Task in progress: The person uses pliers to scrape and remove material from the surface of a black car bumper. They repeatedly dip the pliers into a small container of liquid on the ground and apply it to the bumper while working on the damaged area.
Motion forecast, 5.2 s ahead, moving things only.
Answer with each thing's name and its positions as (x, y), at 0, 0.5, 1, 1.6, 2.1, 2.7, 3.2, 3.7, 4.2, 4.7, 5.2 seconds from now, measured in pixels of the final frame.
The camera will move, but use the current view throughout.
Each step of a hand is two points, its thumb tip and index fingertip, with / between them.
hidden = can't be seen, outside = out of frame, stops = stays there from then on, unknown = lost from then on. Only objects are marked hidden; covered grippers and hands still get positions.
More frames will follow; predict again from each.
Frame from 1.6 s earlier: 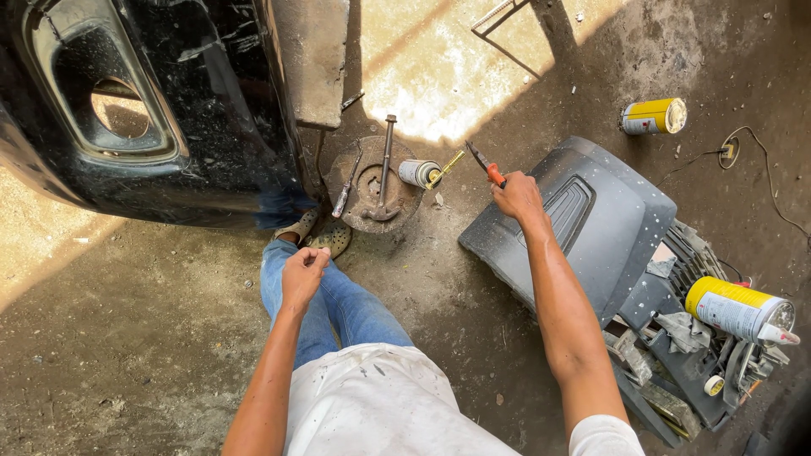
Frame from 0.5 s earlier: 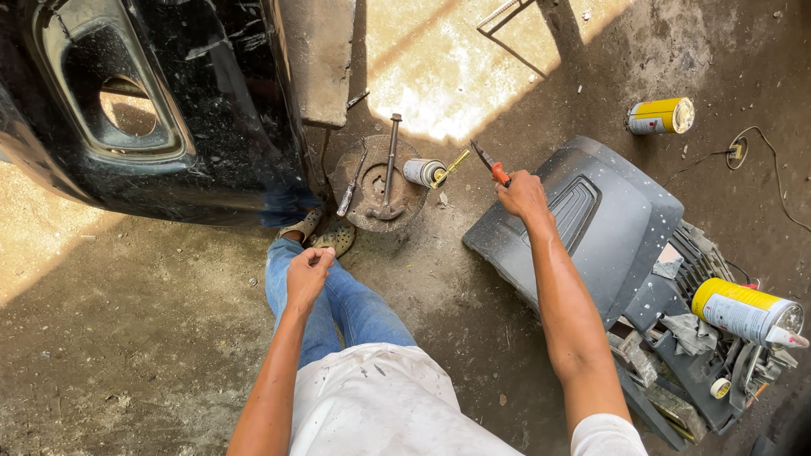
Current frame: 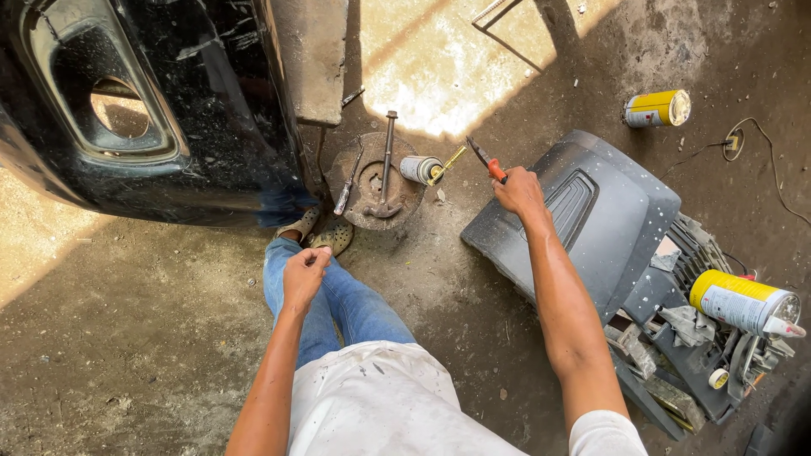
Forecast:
left hand: (329, 250)/(329, 254) (327, 250)/(328, 256) (325, 252)/(324, 261) (322, 251)/(322, 262) (318, 251)/(317, 262) (319, 250)/(318, 262) (319, 250)/(318, 262) (317, 250)/(317, 260) (318, 249)/(316, 260) (317, 246)/(317, 257) (311, 245)/(311, 256)

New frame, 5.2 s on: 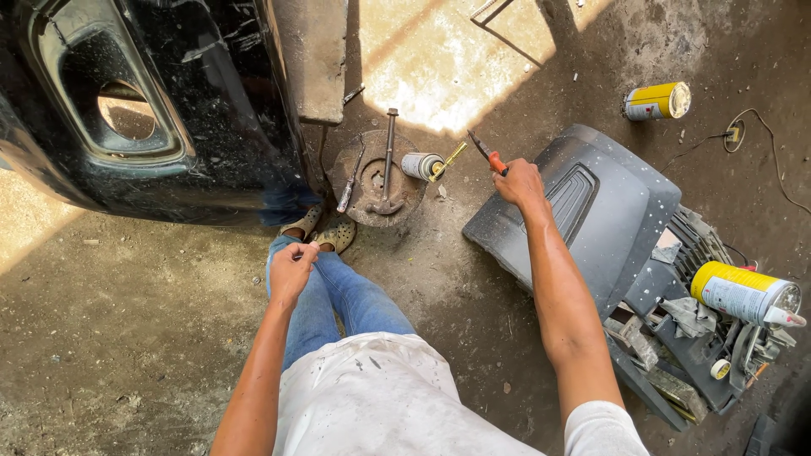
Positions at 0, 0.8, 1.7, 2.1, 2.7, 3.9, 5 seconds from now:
orange-handled needle-nose pliers: (493, 158) (492, 159) (480, 177) (384, 282) (117, 309) outside outside
left hand: (316, 244)/(316, 254) (311, 227)/(312, 238) (280, 216)/(272, 226) (239, 266)/(229, 266) outside outside outside
right hand: (495, 175)/(496, 171) (493, 177)/(497, 174) (477, 191)/(481, 189) (372, 295)/(372, 276) (98, 327)/(109, 306) outside outside

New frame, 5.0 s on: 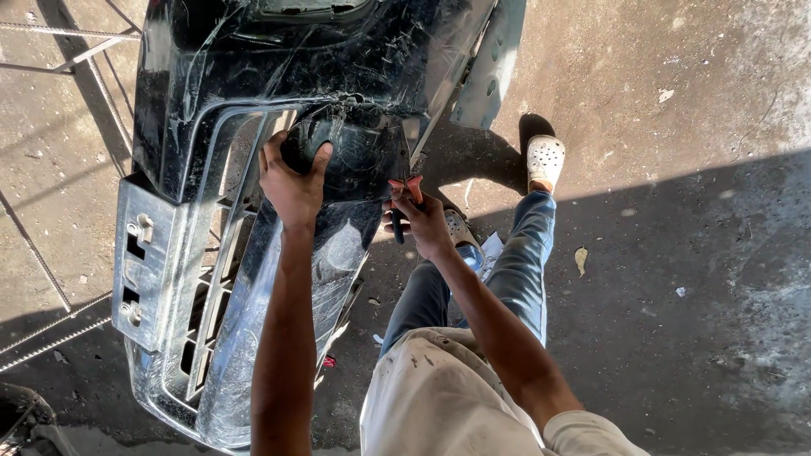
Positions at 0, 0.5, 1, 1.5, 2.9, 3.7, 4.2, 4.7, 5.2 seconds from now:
orange-handled needle-nose pliers: (404, 185) (401, 185) (397, 185) (393, 187) (407, 191) (557, 174) outside outside outside
left hand: (336, 148)/(285, 137) (335, 148)/(285, 138) (336, 149)/(284, 138) (337, 150)/(285, 140) (336, 153)/(286, 142) (354, 150)/(324, 142) (526, 98)/(512, 98) outside outside
right hand: (398, 194)/(391, 196) (392, 195)/(387, 195) (387, 193)/(382, 199) (382, 194)/(378, 202) (401, 198)/(396, 192) (553, 184)/(550, 190) outside outside outside

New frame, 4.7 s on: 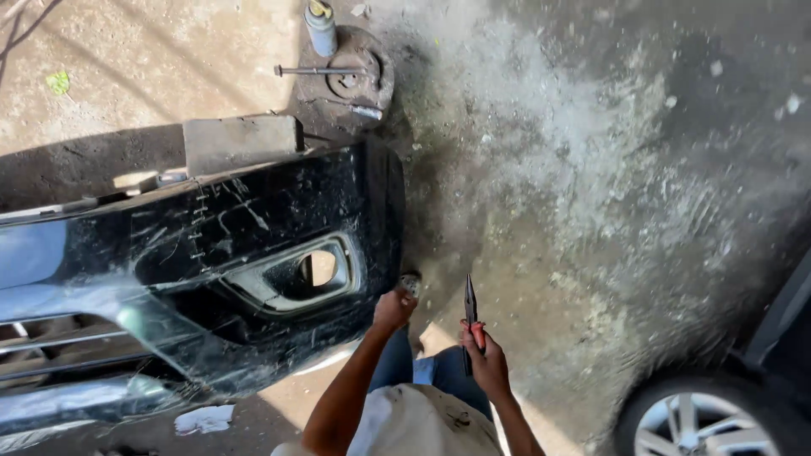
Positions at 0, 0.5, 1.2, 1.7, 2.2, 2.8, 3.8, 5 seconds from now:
orange-handled needle-nose pliers: (473, 326) (469, 122) (515, 60) (506, 49) (505, 47) (504, 44) (474, 4) outside
left hand: (413, 300)/(408, 297) (388, 155)/(381, 161) (362, 61)/(350, 71) (356, 57)/(350, 65) (358, 62)/(351, 69) (354, 59)/(352, 66) outside (427, 2)/(402, 18)
right hand: (467, 334)/(463, 322) (467, 125)/(460, 126) (514, 61)/(510, 71) (505, 48)/(503, 60) (505, 47)/(503, 57) (501, 46)/(499, 55) (485, 8)/(471, 22) outside

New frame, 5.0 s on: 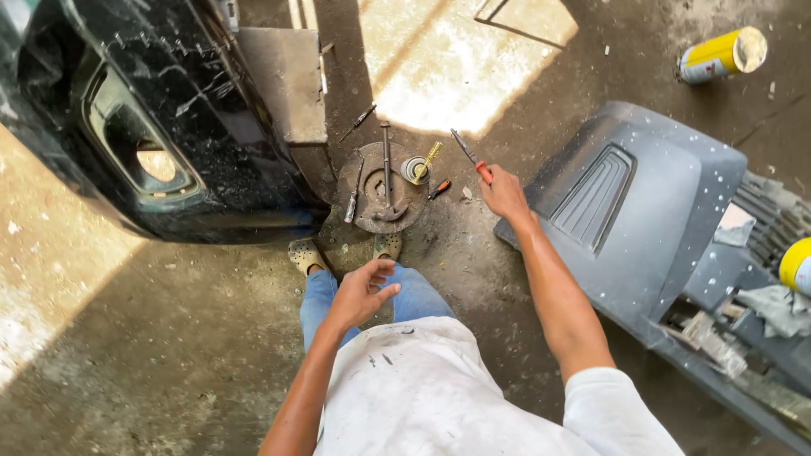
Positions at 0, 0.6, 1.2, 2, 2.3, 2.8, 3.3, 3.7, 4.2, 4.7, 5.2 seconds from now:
left hand: (398, 288)/(392, 264) (379, 285)/(370, 267) (373, 286)/(364, 269) stops

